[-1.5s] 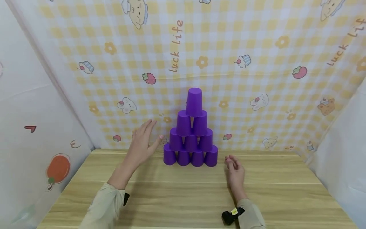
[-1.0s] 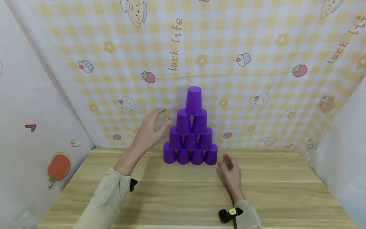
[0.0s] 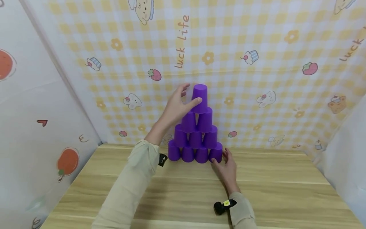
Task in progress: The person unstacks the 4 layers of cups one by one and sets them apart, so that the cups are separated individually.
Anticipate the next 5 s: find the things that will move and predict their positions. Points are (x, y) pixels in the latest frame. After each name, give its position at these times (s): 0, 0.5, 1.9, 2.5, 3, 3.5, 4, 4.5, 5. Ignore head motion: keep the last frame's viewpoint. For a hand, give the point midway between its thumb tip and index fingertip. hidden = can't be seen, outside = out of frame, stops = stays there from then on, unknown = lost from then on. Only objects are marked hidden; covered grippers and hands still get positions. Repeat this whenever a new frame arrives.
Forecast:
purple plastic cup: (200, 99) (200, 98) (199, 94) (181, 96) (164, 99) (154, 110) (151, 125) (150, 133) (152, 140)
left hand: (193, 90) (199, 91) (196, 88) (178, 90) (160, 94) (149, 106) (147, 121) (146, 130) (147, 138)

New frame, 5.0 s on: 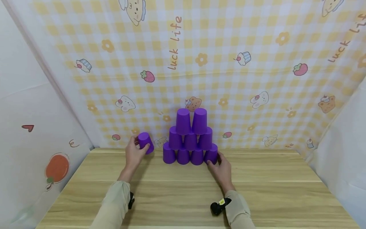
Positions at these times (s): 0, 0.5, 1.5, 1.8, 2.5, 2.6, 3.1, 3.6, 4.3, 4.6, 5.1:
purple plastic cup: (183, 122) (183, 122) (183, 122) (183, 122) (183, 122) (183, 122) (183, 122) (183, 122) (183, 120) (177, 116) (157, 112)
left hand: (141, 141) (142, 147) (144, 148) (143, 146) (152, 126) (156, 124) (169, 117) (177, 118) (179, 115) (172, 111) (152, 108)

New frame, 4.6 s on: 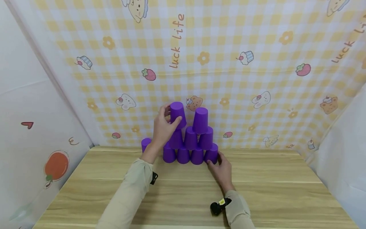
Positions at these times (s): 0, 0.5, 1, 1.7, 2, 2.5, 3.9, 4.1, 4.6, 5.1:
purple plastic cup: (178, 115) (158, 111) (138, 117) (127, 128) (128, 134) (132, 142) (137, 146) stops
left hand: (173, 110) (153, 107) (131, 113) (120, 125) (121, 132) (126, 141) (126, 137) (131, 128) (156, 110) (179, 110)

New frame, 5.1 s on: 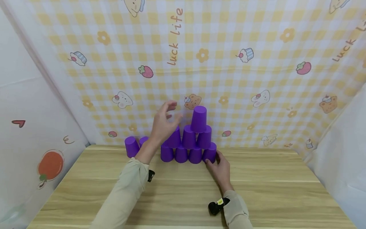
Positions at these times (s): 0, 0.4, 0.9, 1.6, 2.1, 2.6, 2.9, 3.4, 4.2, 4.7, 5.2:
purple plastic cup: (199, 119) (199, 119) (199, 119) (199, 119) (196, 118) (192, 116) (186, 115) (178, 114) (169, 113) (163, 113) (157, 114)
left hand: (178, 108) (195, 112) (198, 112) (198, 113) (194, 112) (189, 110) (184, 109) (175, 109) (165, 108) (158, 108) (152, 109)

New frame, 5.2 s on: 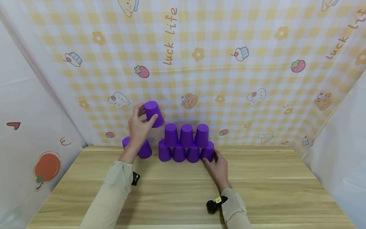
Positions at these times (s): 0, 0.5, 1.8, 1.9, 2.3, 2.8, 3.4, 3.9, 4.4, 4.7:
purple plastic cup: (154, 114) (150, 116) (140, 123) (140, 124) (138, 125) (135, 127) (133, 129) (126, 128) (122, 129) (120, 132)
left hand: (148, 109) (144, 112) (135, 119) (135, 119) (133, 121) (131, 123) (128, 125) (121, 125) (116, 126) (114, 127)

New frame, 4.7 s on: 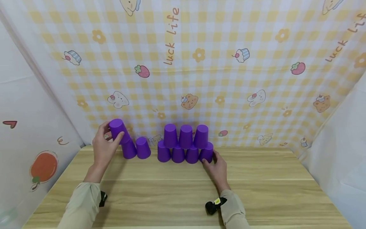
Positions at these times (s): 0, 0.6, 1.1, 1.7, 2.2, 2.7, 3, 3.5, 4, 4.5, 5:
purple plastic cup: (119, 132) (112, 135) (108, 139) (109, 144) (111, 147) (113, 149) stops
left hand: (113, 127) (103, 132) (99, 136) (100, 142) (101, 146) (103, 146) (104, 148) (103, 143) (109, 127) (133, 125) (149, 124)

